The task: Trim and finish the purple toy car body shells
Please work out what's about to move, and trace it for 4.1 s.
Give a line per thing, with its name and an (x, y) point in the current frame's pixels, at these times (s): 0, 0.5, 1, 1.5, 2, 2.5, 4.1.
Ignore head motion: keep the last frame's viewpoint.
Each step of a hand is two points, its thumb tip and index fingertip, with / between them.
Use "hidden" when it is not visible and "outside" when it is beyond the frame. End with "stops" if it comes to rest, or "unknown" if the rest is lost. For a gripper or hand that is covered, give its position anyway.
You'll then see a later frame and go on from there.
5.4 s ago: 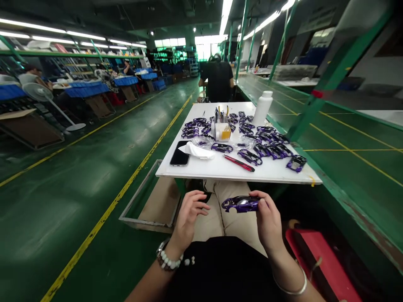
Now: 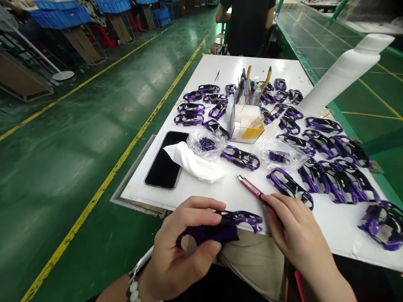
purple toy car body shell: (220, 228) (230, 233) (245, 211) (242, 202) (244, 203) (245, 200) hidden
red utility knife: (258, 193) (237, 181) (234, 179) stops
left hand: (221, 244)/(223, 221) (234, 256)/(237, 230) (242, 215)/(254, 209) (240, 206)/(248, 195) (241, 211)/(250, 210) (238, 207)/(250, 205) unknown
right hand: (265, 208)/(261, 195) (239, 188)/(230, 180) (371, 191)/outside (275, 136)/(285, 127) (265, 129)/(279, 126) (268, 127)/(277, 127) (293, 143)/(286, 153)

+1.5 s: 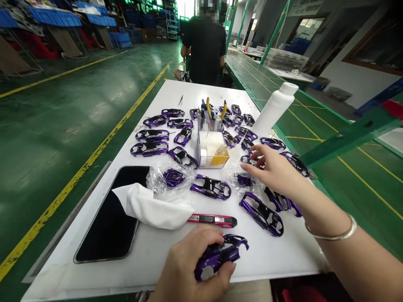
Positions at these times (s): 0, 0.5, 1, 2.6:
purple toy car body shell: (220, 255) (224, 248) (224, 245) hidden
left hand: (220, 259)/(225, 245) (222, 262)/(231, 258) (217, 258)/(230, 252) unknown
right hand: (241, 163)/(248, 152) (231, 155)/(243, 151) (233, 152)/(241, 151) (258, 183)/(254, 187)

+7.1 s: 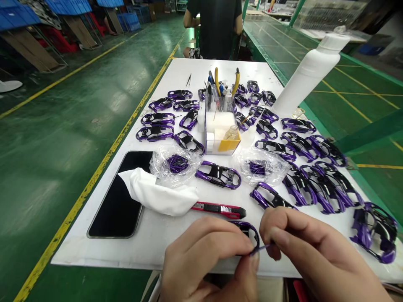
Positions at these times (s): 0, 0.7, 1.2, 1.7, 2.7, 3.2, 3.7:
thin purple trim strip: (262, 247) outside outside hidden hidden hidden (263, 279)
left hand: (241, 242)/(255, 253) outside/(277, 275) outside outside outside outside unknown
right hand: (267, 236)/(269, 250) outside unknown

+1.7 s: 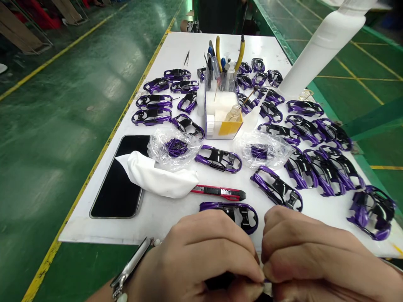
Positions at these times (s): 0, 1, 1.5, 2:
left hand: (271, 276)/(273, 289) (275, 295)/(269, 298) (269, 294)/(269, 297) unknown

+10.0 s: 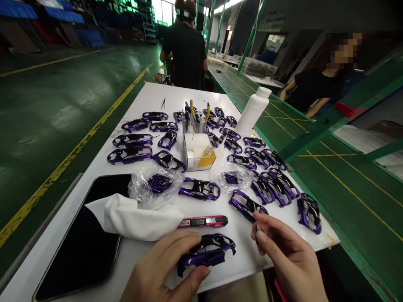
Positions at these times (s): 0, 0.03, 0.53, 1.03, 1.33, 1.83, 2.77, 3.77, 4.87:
thin purple trim strip: (257, 226) (256, 226) (246, 242) (235, 262) (252, 239) (248, 250) (247, 247) stops
thin needle glue applicator: hidden hidden (217, 143) (217, 143) (217, 143) (217, 143) (217, 143) hidden (301, 251)
left hand: (207, 268)/(202, 238) (210, 265)/(204, 235) (213, 266)/(206, 243) (213, 268)/(206, 247) (209, 266)/(205, 245) (207, 264)/(204, 244) (205, 270)/(208, 249) stops

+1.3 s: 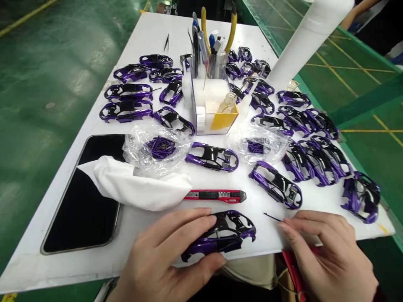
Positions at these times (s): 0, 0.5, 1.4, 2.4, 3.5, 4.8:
thin purple trim strip: (274, 218) (268, 231) (266, 227) stops
thin needle glue applicator: (240, 86) (240, 86) (240, 86) hidden (347, 244) (299, 46)
left hand: (218, 249)/(214, 223) (216, 244)/(213, 222) (213, 249)/(218, 228) (211, 254)/(214, 230) (210, 250)/(215, 229) (210, 250)/(216, 229)
right hand: (286, 222)/(286, 225) (282, 234)/(281, 237) (294, 254)/(269, 228) (291, 226)/(275, 219) (355, 246)/outside unknown

